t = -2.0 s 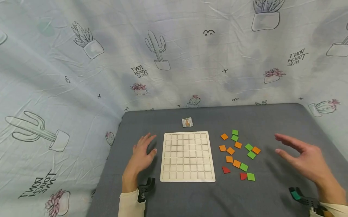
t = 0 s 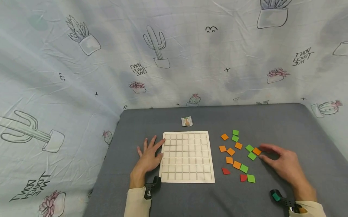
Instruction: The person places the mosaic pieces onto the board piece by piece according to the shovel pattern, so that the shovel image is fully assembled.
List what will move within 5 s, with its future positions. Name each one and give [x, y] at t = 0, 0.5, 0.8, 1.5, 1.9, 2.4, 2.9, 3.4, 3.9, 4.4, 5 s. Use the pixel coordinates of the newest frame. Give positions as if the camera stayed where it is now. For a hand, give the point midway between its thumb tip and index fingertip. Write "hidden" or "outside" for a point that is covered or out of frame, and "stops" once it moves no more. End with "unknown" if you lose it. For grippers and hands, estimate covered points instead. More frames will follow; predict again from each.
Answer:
orange square tile: [257, 151] [257, 151] [257, 151] [259, 149] [249, 144] [224, 135] [201, 134] [187, 140] [185, 142] stops
right hand: [260, 153] [260, 153] [260, 153] [262, 150] [251, 145] [226, 136] [202, 133] [187, 139] [184, 142] [183, 142] [192, 144]

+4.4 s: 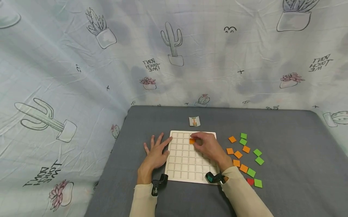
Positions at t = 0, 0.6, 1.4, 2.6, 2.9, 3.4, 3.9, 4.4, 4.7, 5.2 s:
green square tile: [258, 183] [258, 183] [258, 183] [258, 183] [258, 182] [258, 181] [259, 181] [259, 178] [251, 172] [229, 160]
right hand: [191, 141] [200, 144] [246, 165] [257, 184] [256, 184] [256, 184] [259, 184] [261, 181] [254, 173] [231, 163]

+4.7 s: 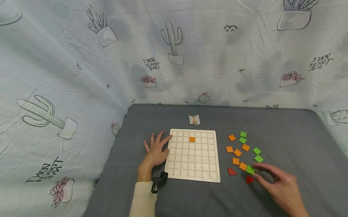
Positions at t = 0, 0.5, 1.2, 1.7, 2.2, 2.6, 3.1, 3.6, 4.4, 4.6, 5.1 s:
green square tile: [250, 170] [228, 159] [206, 160] [200, 165] stops
right hand: [252, 172] [230, 162] [206, 162] [199, 167] [197, 169] [198, 168] [218, 159] [259, 158] [273, 162] [267, 161] [261, 160]

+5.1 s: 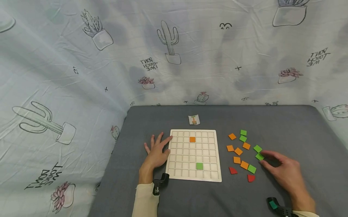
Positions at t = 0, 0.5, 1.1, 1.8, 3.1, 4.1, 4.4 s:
green square tile: [260, 157] [260, 157] [259, 158] [223, 164] [193, 173] stops
right hand: [262, 158] [263, 158] [261, 159] [224, 167] [191, 176] [191, 175] [199, 173]

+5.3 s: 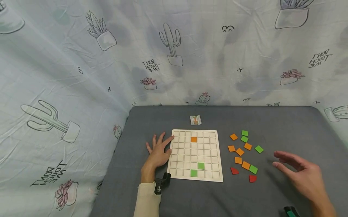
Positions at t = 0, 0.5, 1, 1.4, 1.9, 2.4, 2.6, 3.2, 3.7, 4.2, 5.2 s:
green square tile: [259, 149] [259, 149] [259, 149] [259, 149] [259, 148] [260, 148] [261, 150] [247, 155] [220, 160] [204, 163] [189, 165]
right hand: [275, 158] [276, 153] [265, 151] [262, 151] [261, 150] [264, 150] [264, 151] [249, 158] [222, 162] [204, 165] [187, 167]

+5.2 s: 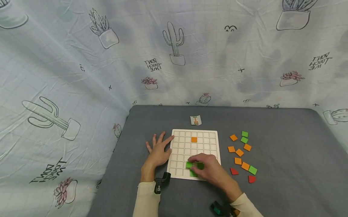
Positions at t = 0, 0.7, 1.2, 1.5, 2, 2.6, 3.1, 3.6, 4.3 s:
right hand: [187, 167] [185, 167] [185, 167] [192, 166] [221, 166] [261, 171] [267, 176] [263, 174] [254, 170]

